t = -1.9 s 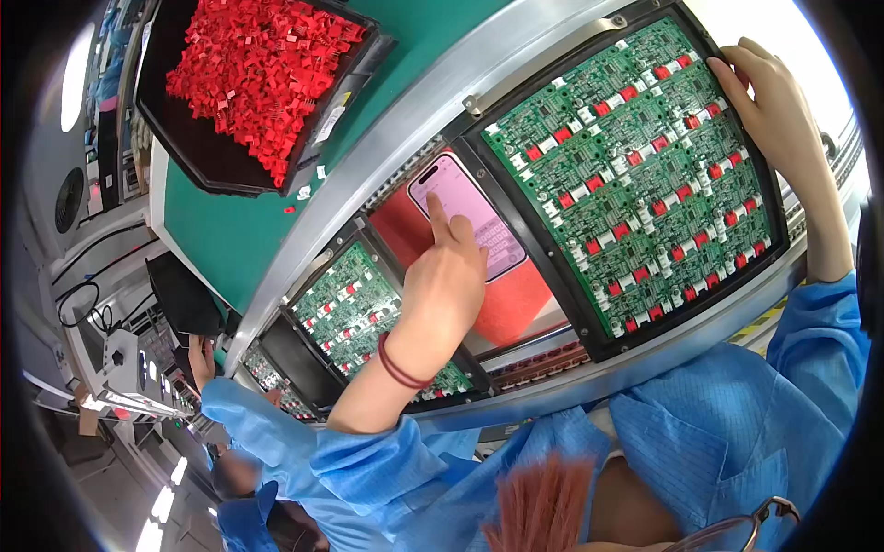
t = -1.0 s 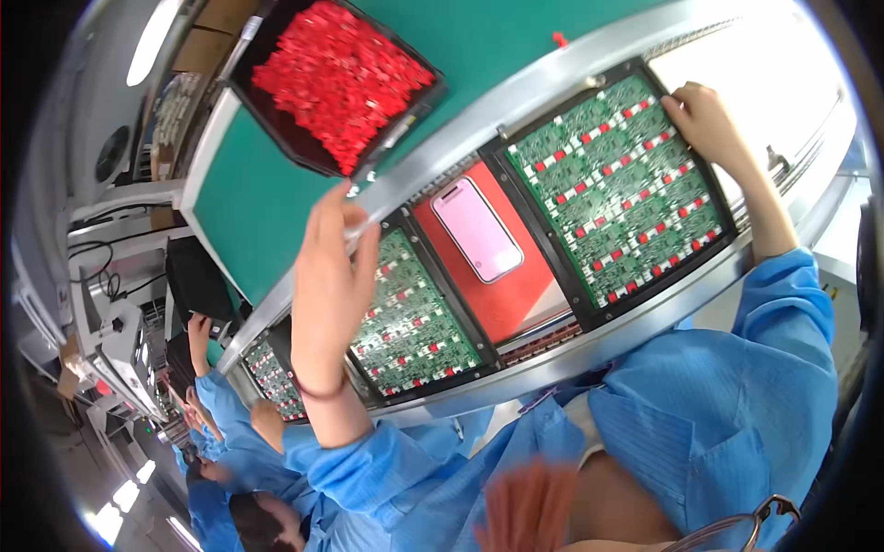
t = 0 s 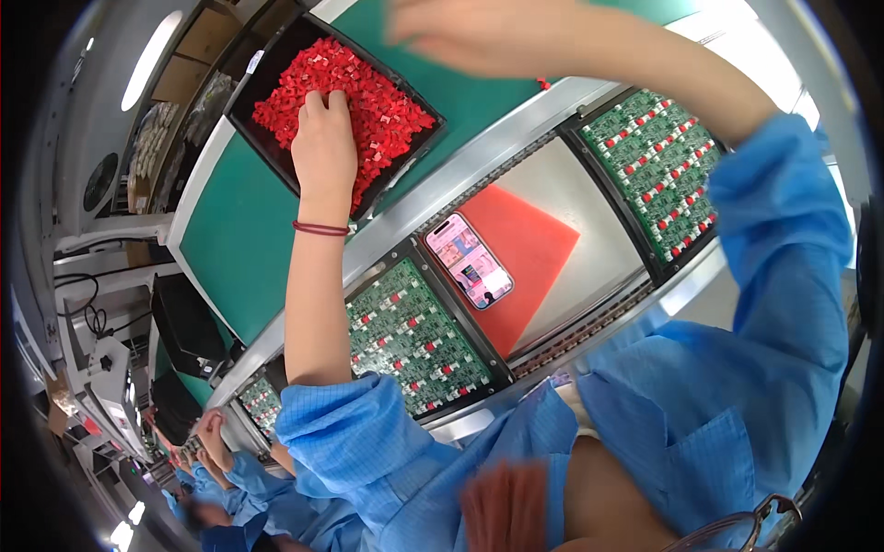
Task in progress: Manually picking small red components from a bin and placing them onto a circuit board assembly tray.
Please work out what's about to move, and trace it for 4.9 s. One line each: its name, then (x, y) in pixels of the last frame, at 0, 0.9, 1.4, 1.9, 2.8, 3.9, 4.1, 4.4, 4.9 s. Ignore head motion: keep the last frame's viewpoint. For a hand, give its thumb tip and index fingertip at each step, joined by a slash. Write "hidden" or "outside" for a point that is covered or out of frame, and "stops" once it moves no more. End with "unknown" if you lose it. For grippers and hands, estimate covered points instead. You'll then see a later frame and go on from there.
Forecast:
small red component: hidden hidden (323, 284) (280, 318) (290, 342) (309, 336) (356, 331) (366, 319) (366, 325)
left hand: (335, 122)/(334, 102) (346, 122)/(329, 127) (308, 281)/(306, 260) (286, 316)/(275, 299) (291, 342)/(284, 328) (315, 334)/(311, 327) (357, 329)/(354, 322) (372, 318)/(356, 300) (374, 325)/(359, 309)
right hand: (418, 49)/(406, 37) (318, 83)/(317, 79) (258, 79)/(255, 75) (327, 305)/(316, 307) (428, 278)/(431, 267) (435, 275)/(425, 266) (326, 178)/(316, 169) (340, 141)/(327, 128) (299, 167)/(302, 163)

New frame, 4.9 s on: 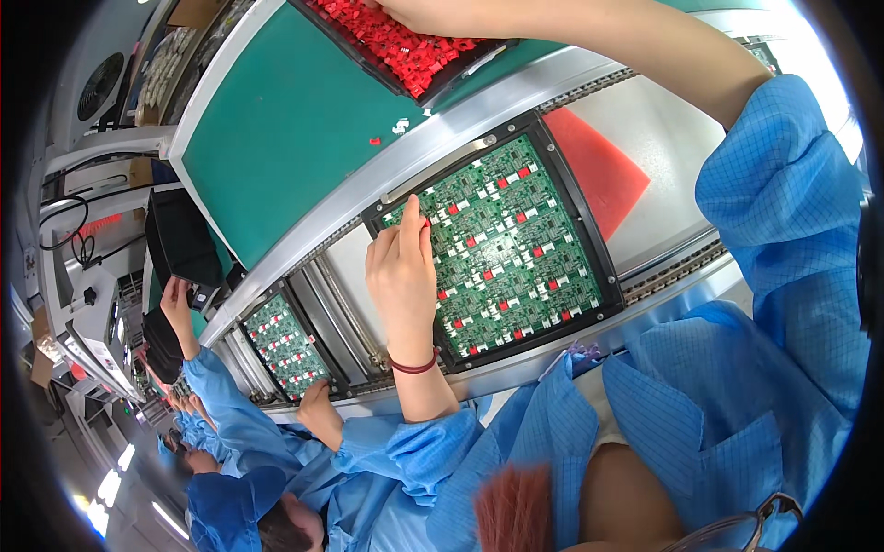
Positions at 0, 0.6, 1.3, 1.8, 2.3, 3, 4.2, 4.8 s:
black tray of green circuit boards: (495, 246) (495, 246) (482, 261) (482, 262) (480, 261) (467, 267) (501, 245) (501, 245)
small red component: (425, 221) (440, 208) (434, 219) stops
left hand: (426, 228)/(414, 202) (436, 215)/(433, 188) (382, 230)/(371, 223) (383, 239)/(377, 238) (388, 236)/(385, 244) (394, 238)/(389, 243) (468, 259)/(466, 236) (446, 239)/(458, 216)
right hand: (392, 4)/(392, 3) outside (491, 192)/(487, 184) (495, 196)/(489, 186) (497, 195)/(491, 187) (497, 189)/(491, 183) (565, 96)/(551, 92) (420, 68)/(414, 64)

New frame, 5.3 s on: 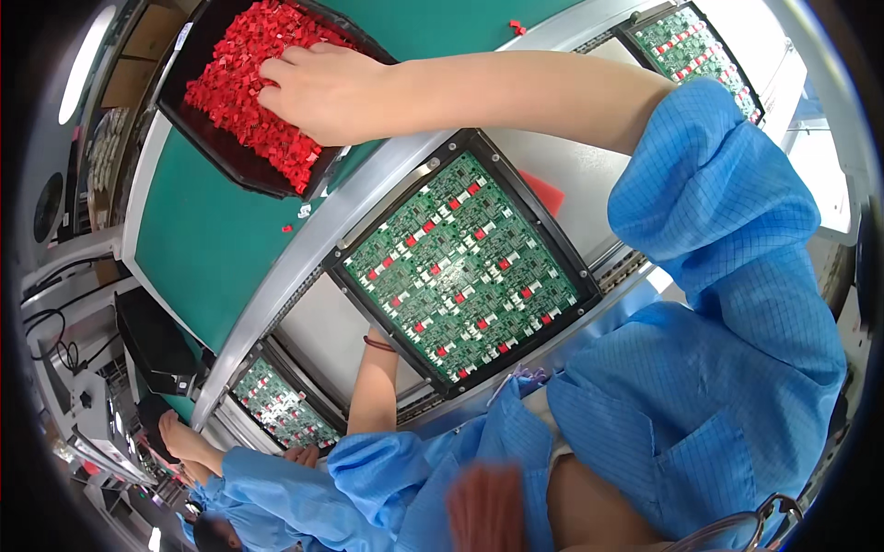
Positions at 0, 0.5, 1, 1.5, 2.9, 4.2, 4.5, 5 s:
small red component: hidden hidden (420, 161) (510, 203) (502, 214) stops
left hand: (380, 272)/(399, 256) (341, 313)/(334, 304) (303, 131)/(295, 114) (306, 105)/(299, 94) (405, 297)/(398, 288) (412, 293)/(400, 271) (415, 291)/(405, 273) (372, 296)/(359, 282)
right hand: (306, 112)/(289, 104) (304, 117)/(287, 111) (430, 181)/(400, 164) (522, 213)/(498, 198) (518, 224)/(506, 215) (518, 177)/(517, 150) (517, 172)/(521, 146) (516, 170)/(540, 155)

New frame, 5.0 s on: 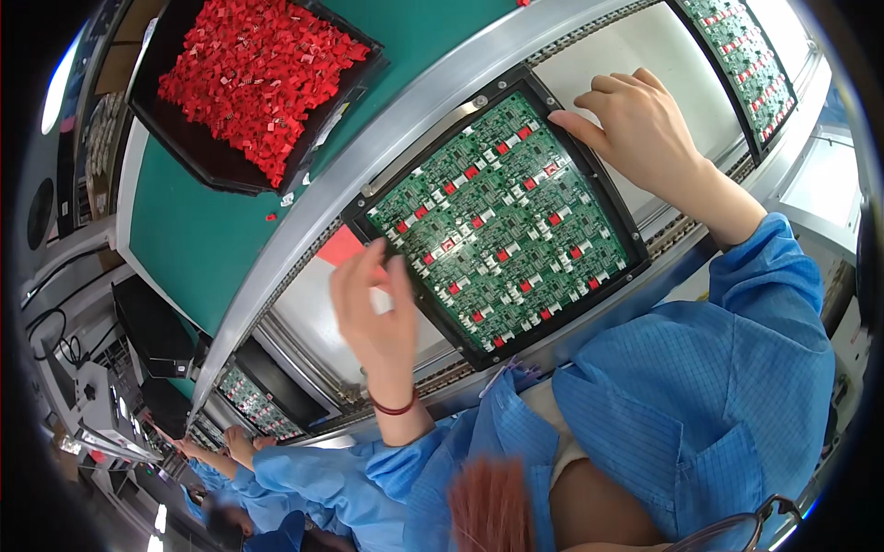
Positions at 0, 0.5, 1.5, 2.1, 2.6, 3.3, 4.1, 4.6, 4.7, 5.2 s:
left hand: (395, 262)/(380, 246) (384, 260)/(383, 262) (374, 274)/(362, 274) (386, 272)/(370, 273) (364, 264)/(368, 272) (391, 262)/(375, 266) (381, 261)/(372, 271) (394, 275)/(369, 272) (392, 274)/(369, 272) (349, 283)/(360, 283)
right hand: (565, 122)/(588, 109) (570, 122)/(594, 123) (574, 119)/(603, 120) (571, 119)/(600, 119) (571, 117)/(599, 118) (570, 113)/(595, 113) (572, 110)/(606, 114) (570, 109)/(603, 113) stops

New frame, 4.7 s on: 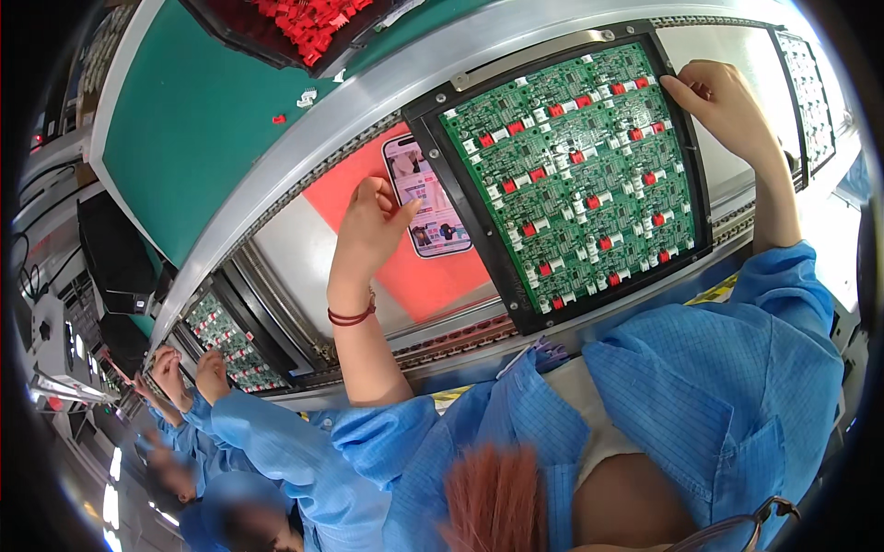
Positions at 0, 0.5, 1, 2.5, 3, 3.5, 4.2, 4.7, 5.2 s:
black tray of green circuit boards: (569, 174) (569, 175) (573, 172) (599, 181) stops
small red component: hidden hidden hidden hidden hidden (472, 80) (503, 169) (536, 200) (561, 223)
small red component: hidden hidden hidden hidden hidden outside (593, 155) stops
left hand: (418, 207)/(389, 201) (361, 210)/(373, 213) (393, 247)/(368, 215) outside outside (466, 93)/(445, 70) (500, 178)/(489, 165) (528, 211)/(519, 196) (555, 236)/(546, 223)
right hand: (667, 79)/(689, 95) (661, 75)/(686, 90) (662, 70)/(688, 89) outside outside outside (603, 162)/(605, 148) stops

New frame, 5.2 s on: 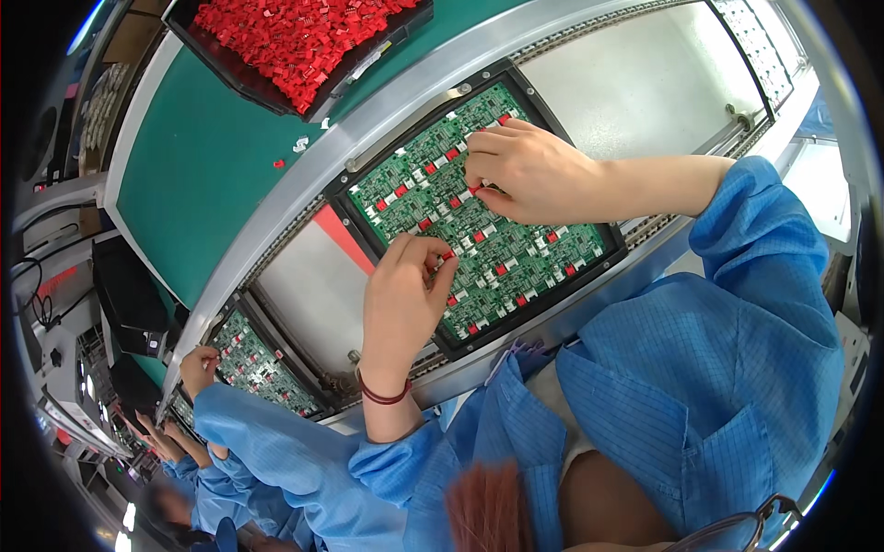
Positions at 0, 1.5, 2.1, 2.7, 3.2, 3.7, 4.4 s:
left hand: (451, 266)/(441, 257) (456, 261)/(446, 254) (456, 259)/(447, 252) (457, 258)/(449, 251) (431, 262)/(430, 247) (366, 247)/(363, 234) (388, 210)/(371, 224)
right hand: (484, 192)/(485, 183) (489, 188)/(490, 182) (491, 186)/(490, 180) (492, 187)/(496, 177) (314, 88)/(311, 78) (315, 87)/(313, 83) (291, 70)/(294, 68)

